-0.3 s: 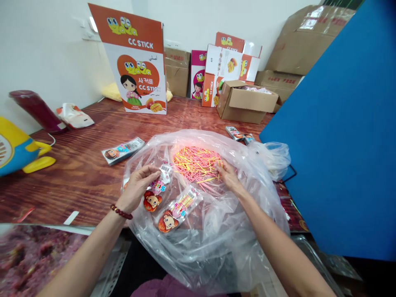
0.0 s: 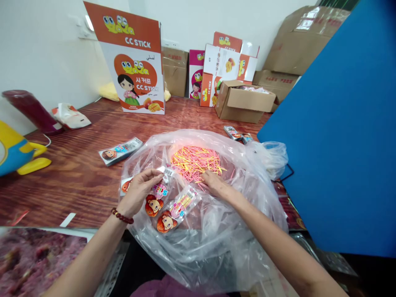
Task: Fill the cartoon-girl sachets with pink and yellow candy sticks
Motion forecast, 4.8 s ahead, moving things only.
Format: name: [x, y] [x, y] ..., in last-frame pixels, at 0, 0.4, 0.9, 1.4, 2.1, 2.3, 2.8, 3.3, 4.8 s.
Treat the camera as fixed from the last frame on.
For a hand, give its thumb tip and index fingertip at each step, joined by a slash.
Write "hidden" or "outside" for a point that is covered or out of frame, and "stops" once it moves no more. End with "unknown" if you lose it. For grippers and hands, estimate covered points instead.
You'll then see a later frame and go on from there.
cartoon-girl sachet: [159, 192] [159, 193] [158, 196] [159, 197] [171, 204] [175, 206] [172, 209] [174, 209] [169, 191]
bunch of pink and yellow candy sticks: hidden hidden [211, 162] [214, 174] [207, 174] [200, 176] [198, 175] [205, 166] [173, 178]
left hand: [164, 176]/[162, 177] [164, 178]/[162, 179] [165, 179]/[164, 181] [166, 180]/[164, 181] [184, 186]/[180, 191] [188, 187]/[184, 191] [184, 189]/[178, 200] [183, 186]/[179, 198] [172, 169]/[176, 170]
right hand: [206, 182]/[204, 183] [212, 161]/[210, 164] [208, 163]/[206, 162] [209, 173]/[210, 172] [204, 173]/[203, 173] [195, 179]/[199, 183] [193, 179]/[196, 183] [207, 159]/[206, 160] [182, 169]/[186, 174]

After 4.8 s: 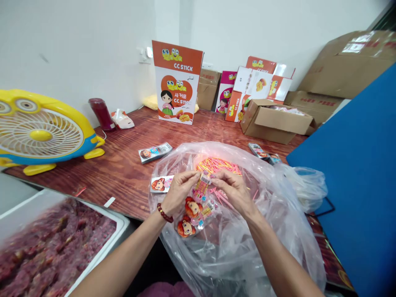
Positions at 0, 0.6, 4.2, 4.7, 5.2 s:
cartoon-girl sachet: [198, 196] [192, 200] [199, 217] stops
cartoon-girl sachet: [167, 183] [167, 183] [175, 181] [175, 183] [178, 185]
left hand: [203, 176]/[206, 177] [203, 196]/[196, 198] [180, 171]/[180, 171] [184, 171]/[180, 173] [188, 172]/[182, 173]
right hand: [213, 177]/[215, 182] [206, 182]/[208, 182] unknown

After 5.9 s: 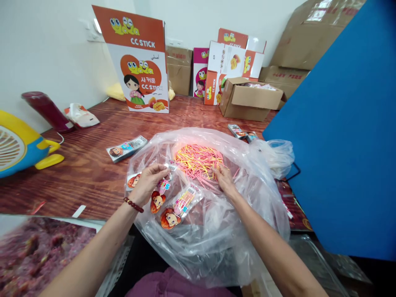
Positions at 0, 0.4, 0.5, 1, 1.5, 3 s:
cartoon-girl sachet: [162, 190] [168, 196] [168, 196] [171, 199] [179, 197] [177, 192]
bunch of pink and yellow candy sticks: [216, 170] [219, 170] [217, 173] [219, 170] [220, 170] [186, 168]
left hand: [172, 172]/[168, 174] [177, 177]/[171, 181] [178, 177]/[172, 181] [182, 179]/[176, 182] [190, 181]/[184, 184] [183, 181]/[183, 182]
right hand: [212, 167]/[212, 172] [214, 166]/[214, 169] [214, 167]/[214, 171] [216, 168]/[213, 170] [218, 163]/[217, 163] [188, 167]/[183, 164]

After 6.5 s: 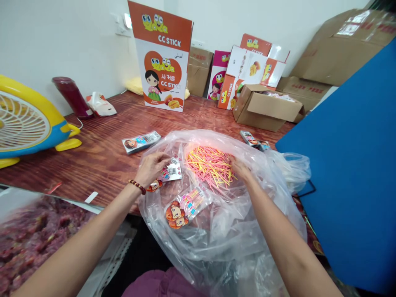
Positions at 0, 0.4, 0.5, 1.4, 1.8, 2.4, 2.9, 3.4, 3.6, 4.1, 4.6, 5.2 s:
cartoon-girl sachet: [163, 174] [163, 178] [164, 179] [169, 184] [176, 191] [179, 196] [174, 204] [177, 203] [180, 203] [184, 191] [181, 185] [181, 188]
bunch of pink and yellow candy sticks: hidden [231, 167] [233, 172] [233, 178] [229, 182] [230, 175] [215, 168] [213, 169] [208, 171] [193, 175] [186, 176] [186, 177]
left hand: [171, 160]/[171, 162] [171, 162]/[169, 164] [173, 163]/[170, 164] [180, 168]/[175, 167] [191, 173]/[184, 174] [195, 178]/[188, 182] [189, 183]/[186, 191] [192, 182]/[189, 192] [193, 182]/[192, 190] [193, 170]/[191, 178] [186, 167]/[190, 171] [191, 183]/[185, 183]
right hand: [230, 158]/[226, 157] [228, 166]/[226, 167] [228, 170]/[226, 170] [229, 179]/[227, 179] [226, 183]/[224, 181] [226, 175]/[224, 174] [212, 164]/[210, 164] [211, 164]/[207, 168] [207, 168]/[201, 172] [197, 172]/[194, 158] [196, 172]/[198, 176] [197, 169]/[201, 173]

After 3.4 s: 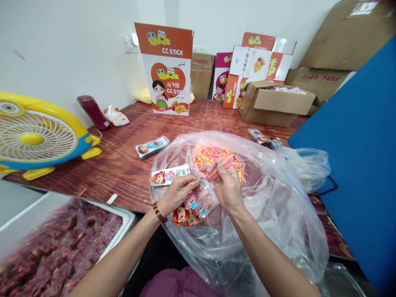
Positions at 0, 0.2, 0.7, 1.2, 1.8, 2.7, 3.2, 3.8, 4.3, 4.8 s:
cartoon-girl sachet: [188, 202] [191, 202] [194, 190] [192, 184] [192, 188] [189, 188] [189, 188] [188, 190] [190, 192] [190, 193]
bunch of pink and yellow candy sticks: [220, 167] [215, 171] [201, 174] [195, 176] [195, 177] [193, 181] [193, 181] [192, 185] [195, 188] [194, 189]
left hand: [201, 181]/[199, 192] [201, 181]/[201, 190] [201, 170]/[200, 178] [194, 168]/[198, 171] [200, 182]/[194, 183] [197, 192]/[196, 187] [196, 192]/[195, 190] [194, 196]/[194, 194] [196, 198]/[195, 199] [196, 198]/[195, 199]
right hand: [217, 163]/[214, 167] [214, 168]/[208, 171] [205, 171]/[201, 158] [204, 172]/[206, 176] [205, 168]/[209, 172] [199, 180]/[202, 178] [201, 177]/[205, 176] [205, 171]/[209, 179] [205, 179]/[205, 182] [204, 178]/[202, 182]

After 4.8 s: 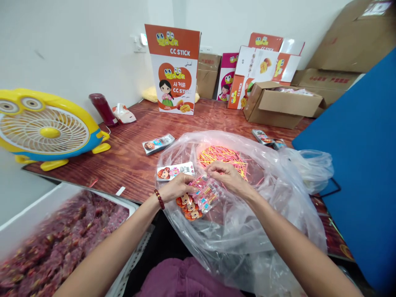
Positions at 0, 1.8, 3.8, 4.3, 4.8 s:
left hand: [199, 192]/[198, 193] [203, 188]/[200, 187] [181, 166]/[179, 165] [181, 161]/[178, 162] [181, 159]/[179, 160]
right hand: [208, 174]/[206, 177] [210, 166]/[212, 170] [236, 162]/[237, 163] unknown

